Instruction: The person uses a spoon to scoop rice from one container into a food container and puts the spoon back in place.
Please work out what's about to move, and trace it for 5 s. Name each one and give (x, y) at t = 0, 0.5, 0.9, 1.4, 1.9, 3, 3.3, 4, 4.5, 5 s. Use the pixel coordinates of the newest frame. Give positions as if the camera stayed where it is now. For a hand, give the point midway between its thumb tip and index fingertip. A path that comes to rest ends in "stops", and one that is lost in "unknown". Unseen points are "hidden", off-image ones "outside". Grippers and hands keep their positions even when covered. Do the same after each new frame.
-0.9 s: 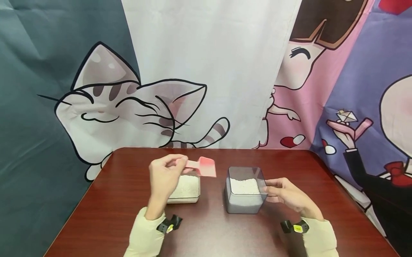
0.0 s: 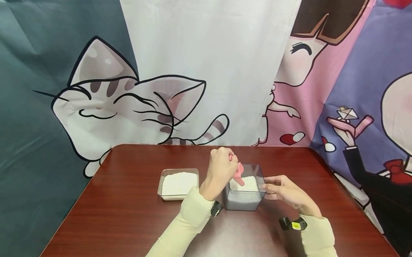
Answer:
pink plastic scoop: (238, 173) (240, 181) (242, 179) (244, 177) (243, 174) (231, 169) (221, 169) (186, 170) (168, 170) (164, 171)
left hand: (233, 159) (234, 170) (233, 170) (230, 169) (224, 168) (210, 164) (199, 165) (164, 166) (147, 165) (143, 162)

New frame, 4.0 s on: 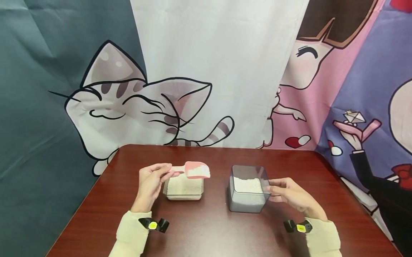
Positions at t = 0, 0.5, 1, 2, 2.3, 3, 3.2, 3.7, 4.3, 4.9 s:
pink plastic scoop: (192, 170) (174, 169) (170, 170) (166, 165) (170, 166) (212, 162) (225, 159) (241, 171) (245, 181) (240, 181)
left hand: (170, 166) (153, 164) (150, 161) (156, 158) (162, 158) (202, 151) (218, 149) (239, 159) (243, 169) (236, 168)

